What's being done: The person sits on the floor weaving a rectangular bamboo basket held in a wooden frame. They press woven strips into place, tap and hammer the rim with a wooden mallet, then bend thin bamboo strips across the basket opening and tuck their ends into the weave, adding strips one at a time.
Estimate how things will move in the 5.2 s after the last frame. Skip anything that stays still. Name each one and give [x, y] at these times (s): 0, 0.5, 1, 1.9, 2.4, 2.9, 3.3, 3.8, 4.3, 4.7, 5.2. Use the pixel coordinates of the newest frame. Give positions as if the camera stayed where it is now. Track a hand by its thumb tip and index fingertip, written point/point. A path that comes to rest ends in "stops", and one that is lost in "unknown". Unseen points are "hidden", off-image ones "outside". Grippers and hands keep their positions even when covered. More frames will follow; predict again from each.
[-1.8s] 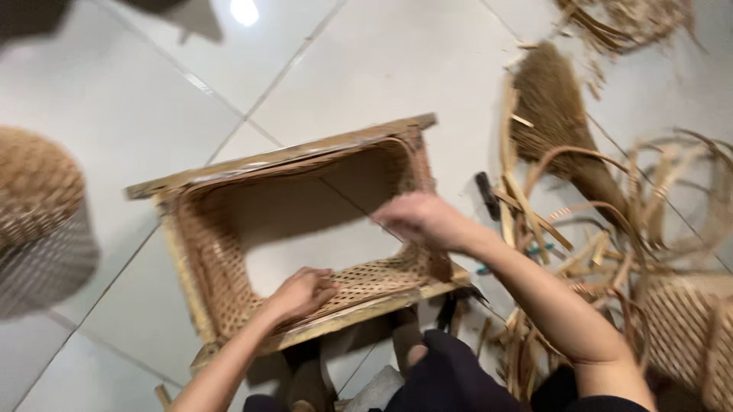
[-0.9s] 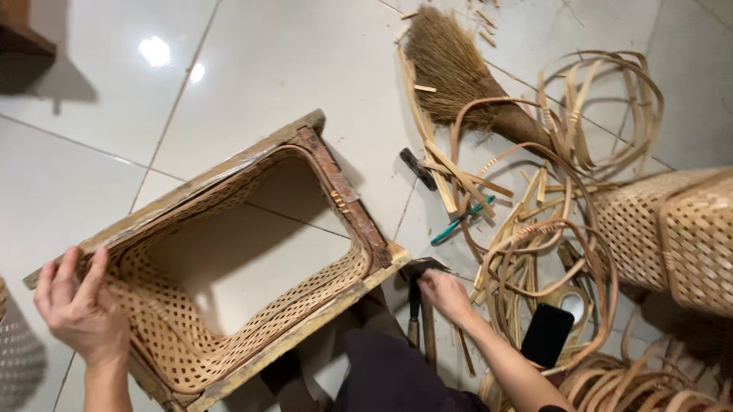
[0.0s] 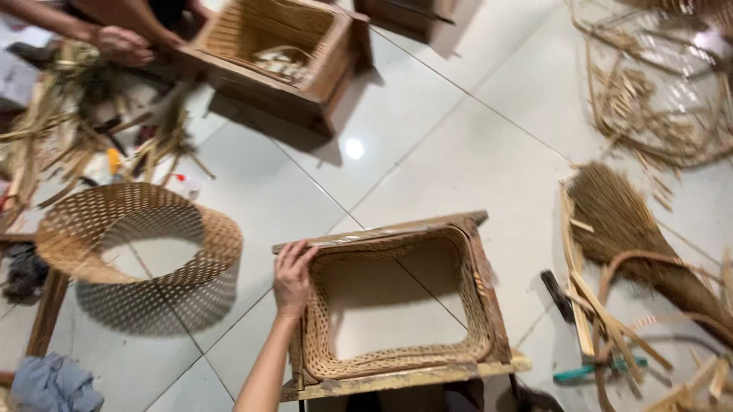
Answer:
wooden frame holding woven basket: [395, 307] [394, 296] [390, 295] [387, 302] [387, 303] [386, 310] [388, 312] [381, 313] stops
wood-handled knife with dark blade: hidden hidden hidden [401, 214] [394, 212] [416, 202] [508, 205] [512, 208] [512, 357] [504, 377] [486, 406]
left hand: [303, 264]/[314, 247] [303, 255]/[315, 238] [310, 243]/[308, 238] [309, 250]/[304, 246] [308, 250]/[304, 247] [309, 253]/[304, 248] [375, 250]/[374, 244] [371, 250]/[370, 245] [412, 382]/[414, 369] stops

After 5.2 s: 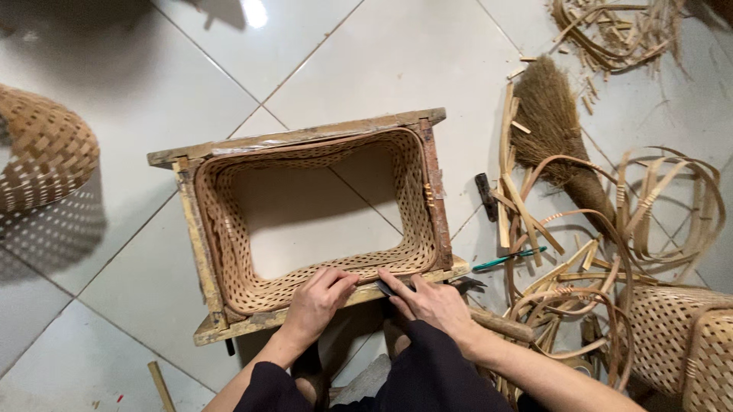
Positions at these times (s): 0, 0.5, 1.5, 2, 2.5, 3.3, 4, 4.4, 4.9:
wooden frame holding woven basket: [318, 223] [318, 221] [320, 231] [339, 216] [336, 212] [315, 230] [302, 227] [306, 227] [306, 222]
wood-handled knife with dark blade: [460, 312] [469, 301] [497, 247] [454, 275] [458, 285] [514, 172] [500, 286] [492, 303] [475, 313]
left hand: [353, 290]/[354, 277] [350, 291]/[356, 276] [374, 293]/[373, 283] [244, 299]/[241, 280] [332, 304]/[333, 282] [395, 285]/[397, 276] [382, 302]/[385, 289] [377, 302]/[382, 289] [373, 303]/[380, 289]
right hand: [394, 301]/[382, 267] [420, 306]/[402, 266] [492, 218]/[476, 215] [432, 280]/[422, 251] [413, 283]/[395, 262] [461, 213]/[447, 185] [488, 270]/[486, 264] [475, 288]/[474, 277] [462, 299]/[460, 291]

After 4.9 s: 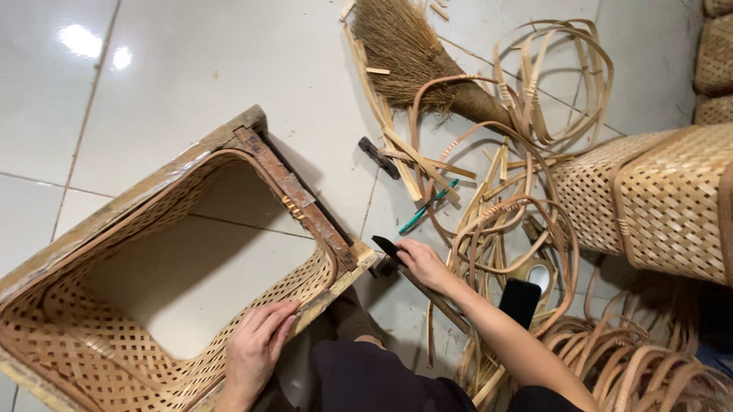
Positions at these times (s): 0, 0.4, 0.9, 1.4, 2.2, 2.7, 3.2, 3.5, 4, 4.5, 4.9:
wooden frame holding woven basket: [172, 280] [189, 276] [187, 264] [176, 278] [185, 276] [181, 279] [179, 270] [179, 269] [172, 269] stops
thin-bladed tool with thick wooden handle: hidden hidden hidden hidden [307, 174] [248, 167] [294, 176] [300, 193] [302, 195] [344, 254] [340, 254]
left hand: [293, 319]/[294, 301] [287, 328]/[288, 312] [282, 329]/[284, 314] [286, 324]/[286, 309] [307, 293]/[304, 283] [301, 293]/[298, 286] [301, 289]/[299, 279] [304, 289]/[301, 277] [300, 291]/[295, 287] [302, 292]/[300, 285] [302, 292]/[301, 283]
right hand: [399, 254]/[394, 246] [474, 258]/[472, 251] [475, 321]/[474, 317] [477, 300]/[488, 290] [299, 197]/[288, 167] [234, 183]/[246, 158] [279, 180]/[293, 173] [284, 197]/[298, 180] [291, 212]/[298, 180] [343, 274]/[339, 234] [335, 272]/[328, 241]

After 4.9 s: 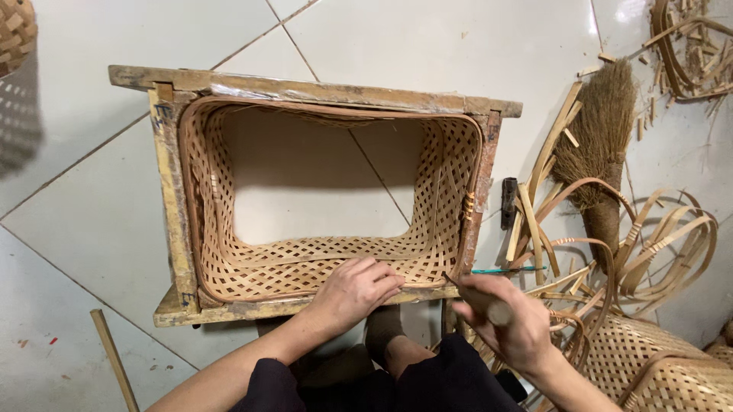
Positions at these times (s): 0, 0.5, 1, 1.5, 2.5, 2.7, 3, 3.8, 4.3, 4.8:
thin-bladed tool with thick wooden handle: [479, 301] [468, 347] [485, 302] [476, 261] [411, 338] [413, 343] [420, 344] [466, 337] [491, 320] [484, 260]
left hand: [397, 292]/[398, 282] [437, 308]/[455, 279] [426, 284]/[434, 260] [425, 270]/[424, 269] [400, 286]/[432, 279] [397, 345]/[443, 313] [426, 337]/[455, 318] [443, 279]/[440, 258] [426, 264]/[428, 261] [430, 260]/[430, 263]
right hand: [459, 309]/[478, 283] [446, 358]/[470, 344] [464, 307]/[477, 285] [453, 262]/[474, 243] [404, 350]/[392, 344] [412, 351]/[400, 349] [425, 347]/[417, 346] [447, 345]/[471, 332] [477, 332]/[505, 311] [464, 262]/[481, 238]

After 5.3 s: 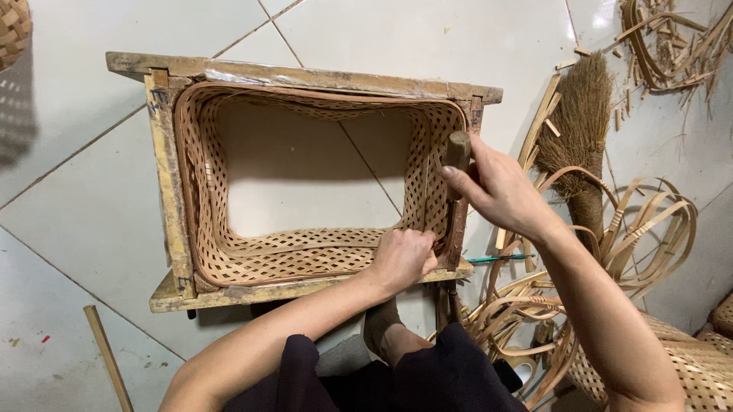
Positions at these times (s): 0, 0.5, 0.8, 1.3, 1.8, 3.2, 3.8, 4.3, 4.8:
thin-bladed tool with thick wooden handle: [457, 164] [473, 168] [472, 171] [476, 193] [477, 198] [483, 203] [488, 199] [490, 198] [483, 196]
left hand: [419, 248]/[421, 252] [421, 250]/[421, 252] [421, 251]/[420, 252] [421, 254]/[416, 251] [442, 231]/[447, 207] [484, 191]/[493, 175] [486, 204]/[491, 175] [482, 195]/[491, 174] [476, 206]/[481, 179]
right hand: [445, 169]/[455, 163] [465, 169]/[470, 162] [464, 168]/[470, 165] [473, 186]/[474, 185] [479, 186]/[479, 186] [475, 244]/[476, 228] [443, 263]/[450, 234] [441, 259]/[448, 235] [439, 261]/[459, 225]

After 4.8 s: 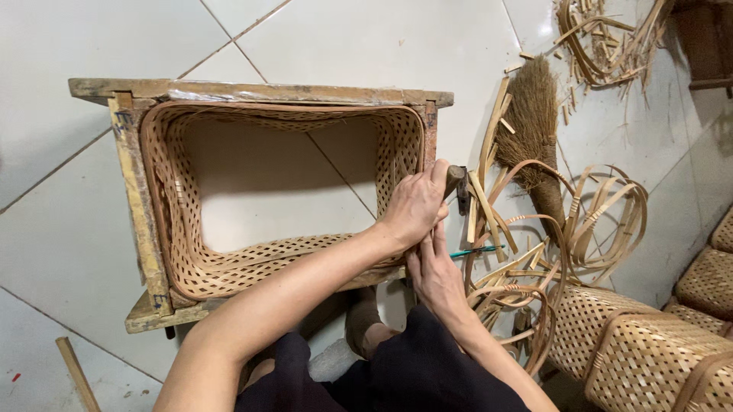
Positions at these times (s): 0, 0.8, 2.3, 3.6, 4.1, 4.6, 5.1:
wooden frame holding woven basket: [277, 204] [270, 202] [278, 209] [284, 214] [290, 217] [285, 219] [279, 219]
thin-bladed tool with thick wooden handle: [444, 191] [445, 219] hidden hidden hidden hidden hidden
left hand: [439, 201]/[441, 175] [459, 217]/[461, 200] [378, 273]/[390, 261] [385, 306]/[387, 252] [387, 284]/[400, 249] [407, 275]/[394, 253] [395, 258]/[405, 251]
right hand: [412, 256]/[427, 221] [413, 257]/[423, 231] [419, 246]/[434, 216] [459, 212]/[452, 195] [451, 235]/[437, 228] [463, 241]/[451, 233] [435, 274]/[440, 248]

